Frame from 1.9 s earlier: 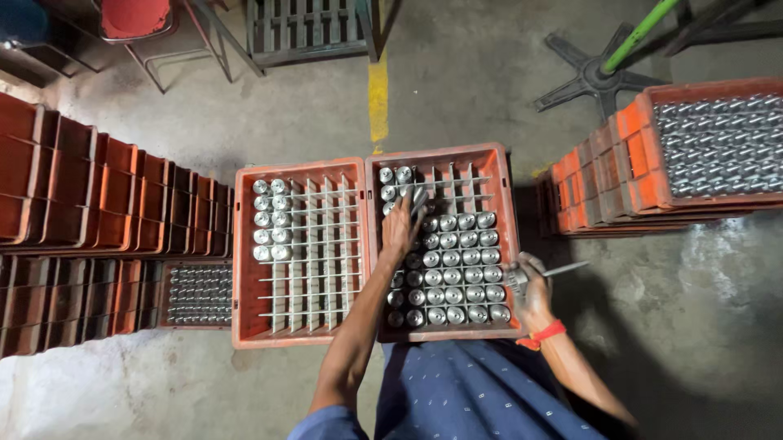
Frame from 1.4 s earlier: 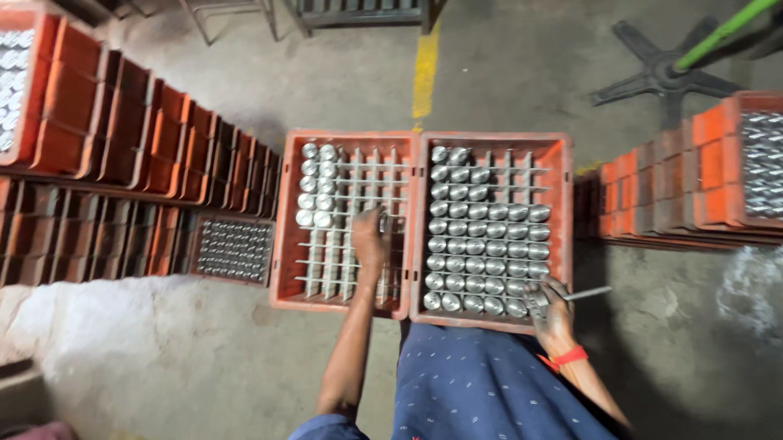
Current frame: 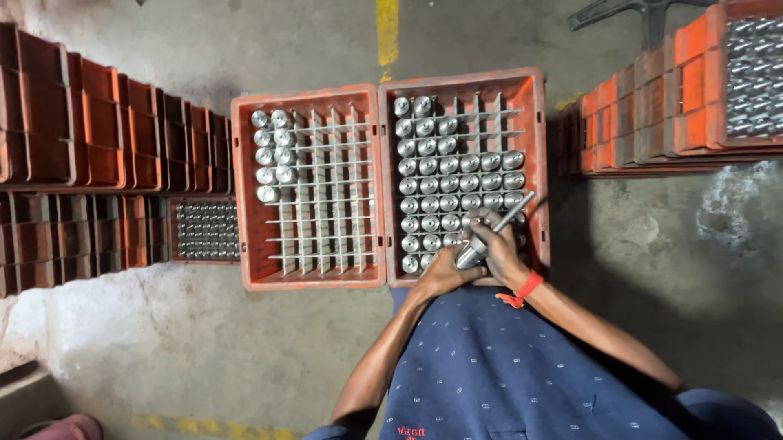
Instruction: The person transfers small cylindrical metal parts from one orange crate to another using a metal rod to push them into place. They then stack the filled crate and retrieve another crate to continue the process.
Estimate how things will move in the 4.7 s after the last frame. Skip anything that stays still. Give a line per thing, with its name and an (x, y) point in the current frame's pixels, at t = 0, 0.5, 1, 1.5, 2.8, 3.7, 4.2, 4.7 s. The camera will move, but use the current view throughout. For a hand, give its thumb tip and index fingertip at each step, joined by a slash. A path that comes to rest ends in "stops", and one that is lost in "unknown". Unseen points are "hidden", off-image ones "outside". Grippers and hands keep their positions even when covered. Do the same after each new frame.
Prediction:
metal rod gauge tool: (502, 224) (559, 224) (540, 238) (508, 236) (571, 221) (526, 245) (485, 211) (514, 211)
silver metal cylinder: (469, 255) (439, 106) (445, 101) stops
silver metal cylinder: (267, 194) (267, 194) (265, 190) (254, 211) (466, 144) stops
silver metal cylinder: (285, 175) (285, 175) (285, 175) (285, 175) (285, 175) (268, 190) (442, 250) (478, 247)
left hand: (483, 273)/(479, 254) (437, 126)/(434, 95) (290, 184)/(260, 174) (281, 212)/(265, 200) (446, 164)/(471, 131) (282, 195)/(260, 185) (454, 262)/(448, 246) (491, 266)/(484, 247)
right hand: (473, 224)/(470, 219) (533, 207)/(535, 200) (512, 225)/(511, 218) (480, 231)/(476, 223) (544, 202)/(545, 195) (498, 233)/(498, 227) (455, 211)/(453, 206) (486, 210)/(483, 203)

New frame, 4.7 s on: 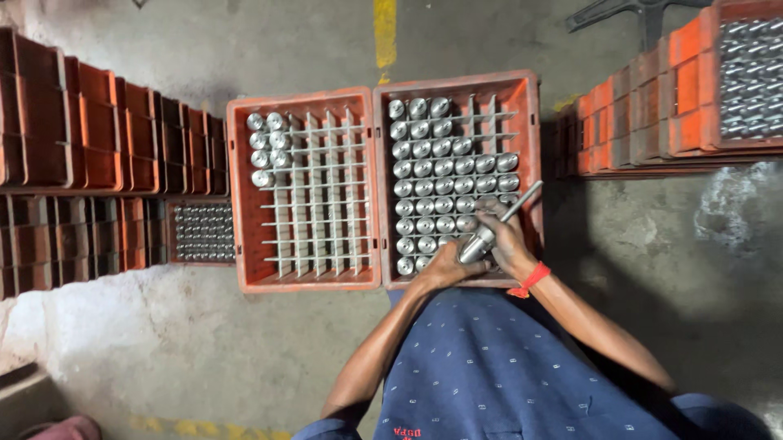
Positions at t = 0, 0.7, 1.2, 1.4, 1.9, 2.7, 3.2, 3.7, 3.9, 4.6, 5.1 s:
metal rod gauge tool: (509, 214) (558, 223) (530, 235) (524, 244) (484, 218) (574, 225) (550, 242) (527, 249) (498, 233) (516, 215) (567, 223)
silver metal cylinder: (473, 249) (463, 123) stops
silver metal cylinder: (261, 178) (261, 178) (260, 180) (252, 197) (447, 253) (461, 106) stops
silver metal cylinder: (280, 159) (280, 159) (280, 159) (280, 159) (280, 159) (280, 159) (280, 159) (273, 175) (345, 207) (466, 247) (477, 138)
left hand: (487, 269)/(479, 250) (415, 144)/(412, 131) (271, 175)/(246, 162) (272, 199)/(246, 193) (456, 267)/(449, 250) (450, 126)/(454, 82) (305, 148)/(279, 138) (286, 176)/(262, 169) (359, 197)/(361, 204) (483, 264)/(470, 240) (473, 148)/(480, 129)
right hand: (481, 213)/(479, 206) (531, 209)/(533, 201) (503, 223)/(503, 217) (496, 234)/(494, 227) (454, 218)/(453, 211) (547, 207)/(548, 199) (522, 226)/(521, 219) (499, 236)/(497, 229) (470, 229)/(466, 221) (485, 208)/(483, 202) (537, 206)/(539, 198)

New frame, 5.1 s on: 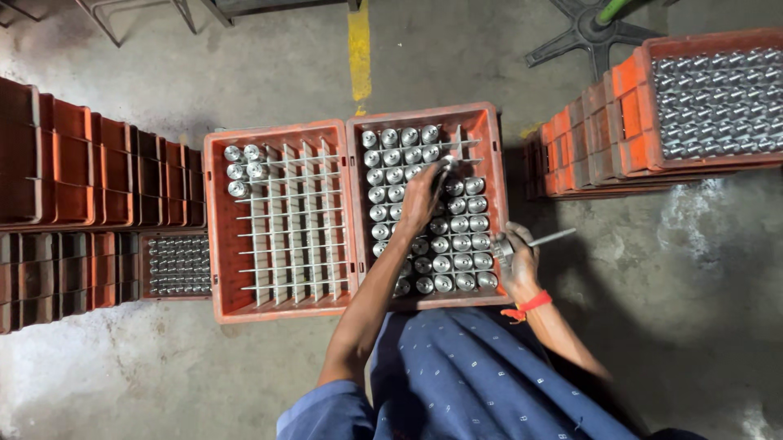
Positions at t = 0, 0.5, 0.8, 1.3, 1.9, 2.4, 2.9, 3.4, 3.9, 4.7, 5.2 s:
metal rod gauge tool: (533, 243) (520, 264) (505, 267) (461, 238) (525, 231) (528, 248) (513, 267) (472, 255) (469, 250) (562, 234) (554, 248)
silver metal cylinder: (237, 188) (239, 189) (233, 193) (410, 267) (440, 234) (474, 167) stops
silver metal cylinder: (256, 170) (256, 170) (256, 170) (256, 170) (256, 170) (256, 170) (258, 169) (337, 224) (438, 280) (461, 230) (453, 150)
left hand: (443, 175)/(448, 157) (256, 185)/(220, 172) (248, 196)/(222, 184) (417, 275)/(403, 251) (455, 244)/(439, 220) (431, 179)/(430, 168) (275, 165)/(254, 159) (364, 224)/(359, 238) (449, 292)/(440, 273) (470, 247)/(454, 220) (423, 168)/(422, 150)
right hand: (506, 227)/(507, 220) (495, 249)/(495, 243) (480, 257)/(479, 249) (433, 236)/(431, 229) (498, 218)/(498, 210) (502, 235)/(504, 229) (488, 254)/(487, 247) (444, 249)/(442, 242) (439, 248)/(436, 245) (544, 214)/(538, 209) (542, 228)/(529, 222)

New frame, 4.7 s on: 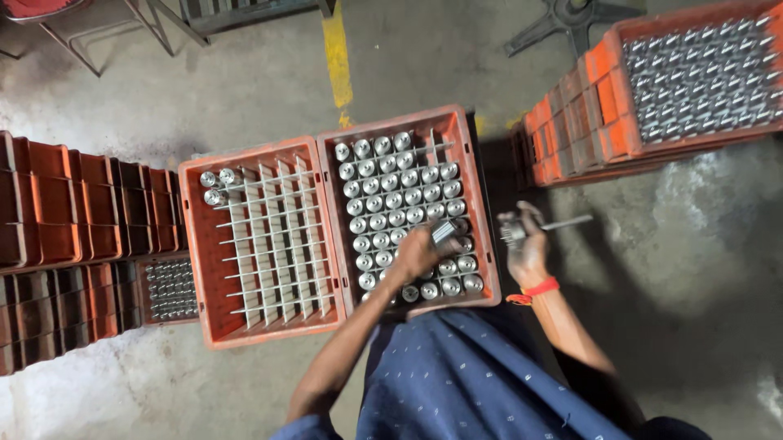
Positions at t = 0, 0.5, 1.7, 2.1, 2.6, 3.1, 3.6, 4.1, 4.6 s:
metal rod gauge tool: (546, 227) (540, 242) (434, 250) (428, 253) (496, 226) (502, 235) (493, 248) (483, 261) (431, 249)
silver metal cylinder: (444, 232) (426, 154) stops
silver metal cylinder: (213, 197) (213, 197) (304, 246) (392, 278) (403, 246) (418, 134) stops
silver metal cylinder: (228, 176) (228, 176) (228, 176) (228, 176) (228, 176) (228, 176) (228, 176) (212, 199) (402, 283)
left hand: (455, 249)/(439, 222) (401, 174)/(397, 156) (325, 235)/(324, 242) (396, 282)/(391, 271) (420, 253)/(401, 234) (421, 162)/(415, 131) (243, 178)/(215, 164) (224, 200)/(211, 192) (414, 291)/(406, 280)
right hand: (526, 208)/(521, 204) (525, 223)/(512, 218) (406, 275)/(409, 251) (402, 286)/(402, 251) (466, 246)/(466, 226) (475, 248)/(473, 232) (466, 262)/(470, 247) (456, 275)/(460, 260) (412, 284)/(411, 258)

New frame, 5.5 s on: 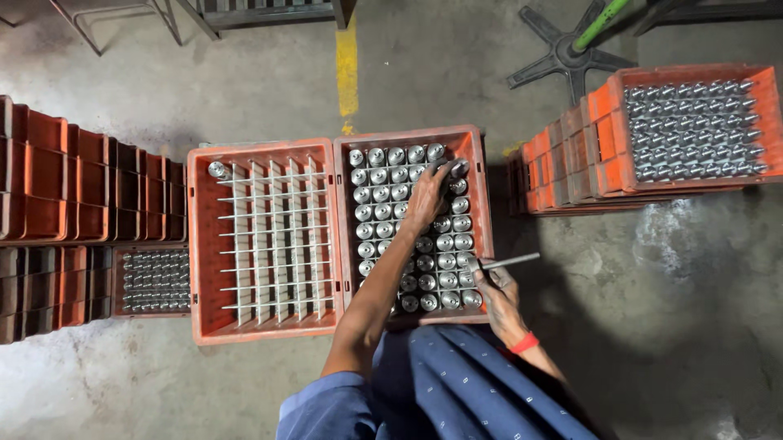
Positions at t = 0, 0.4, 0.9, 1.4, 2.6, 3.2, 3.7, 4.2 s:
metal rod gauge tool: (502, 263) (499, 272) (484, 284) (429, 258) (520, 262) (562, 296) (493, 318) (433, 338)
silver metal cylinder: (218, 170) (218, 170) (219, 170) (353, 273) (420, 253) (458, 151) stops
left hand: (450, 182)/(456, 158) (274, 185)/(233, 163) (240, 167)/(213, 160) (375, 273)/(361, 263) (431, 265)/(416, 241) (436, 192)/(430, 176) (406, 316)/(414, 283) (378, 349)/(384, 321)
right hand: (476, 274)/(477, 261) (473, 284)/(473, 272) (461, 293)/(465, 280) (408, 284)/(411, 260) (493, 281)/(495, 259) (548, 301)/(540, 289) (413, 330)/(416, 318) (428, 321)/(421, 322)

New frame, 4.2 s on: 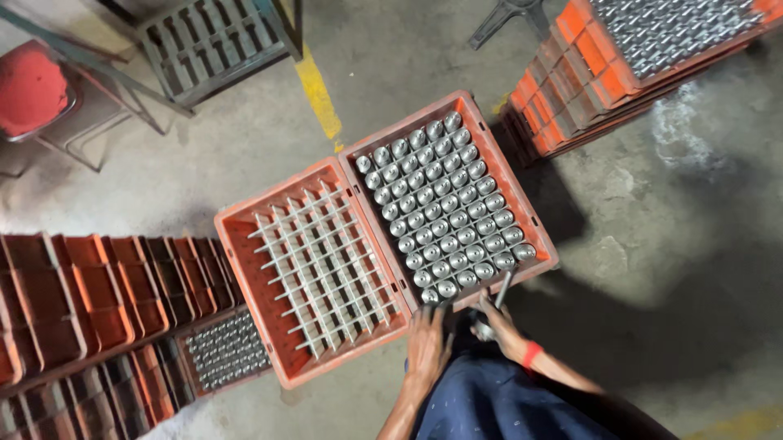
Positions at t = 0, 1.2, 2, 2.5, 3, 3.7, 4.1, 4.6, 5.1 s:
metal rod gauge tool: (495, 306) hidden hidden hidden hidden hidden (593, 182) (464, 236) (373, 239)
orange crate filled with metal parts: (445, 208) (518, 230) (553, 227) (607, 85) (666, 30) (645, 11) (645, 11) hidden hidden
silver metal cylinder: (409, 164) (539, 179) (577, 165) (646, 20) outside hidden hidden hidden hidden
silver metal cylinder: (399, 148) (553, 165) (585, 145) (662, 5) outside hidden hidden hidden hidden
silver metal cylinder: (434, 171) (547, 204) (588, 185) (650, 45) outside hidden hidden hidden hidden
silver metal cylinder: (426, 155) (556, 191) (597, 170) (662, 34) outside hidden hidden hidden hidden
silver metal cylinder: (417, 138) (570, 177) (607, 150) (678, 17) outside hidden hidden hidden hidden
silver metal cylinder: (451, 163) (559, 219) (608, 197) (662, 64) (729, 19) hidden hidden hidden hidden
silver metal cylinder: (469, 153) (582, 230) (631, 198) (682, 73) (747, 32) hidden hidden hidden hidden
silver metal cylinder: (443, 147) (573, 204) (618, 179) (676, 48) (752, 7) hidden hidden hidden hidden
silver metal cylinder: (434, 130) (585, 191) (627, 160) (690, 33) outside hidden hidden hidden hidden
silver metal cylinder: (461, 137) (592, 217) (641, 181) (694, 60) (764, 23) hidden hidden hidden hidden
silver metal cylinder: (453, 120) (611, 201) (654, 155) (716, 36) outside hidden hidden hidden hidden
left hand: (449, 335)/(444, 306) (446, 274)/(420, 294) (489, 300)/(484, 307) (534, 136)/(517, 152) (572, 59)/(549, 78) (612, 286)/(613, 296) (615, 348)/(626, 357) (483, 387)/(483, 386) (460, 422)/(471, 424)
right hand: (485, 292)/(478, 296) (559, 176)/(573, 172) (601, 175)/(608, 159) (659, 38)/(673, 29) outside/(737, 3) (737, 160)/(751, 167) (590, 190)/(597, 196) (436, 242)/(448, 259) (357, 259)/(360, 249)

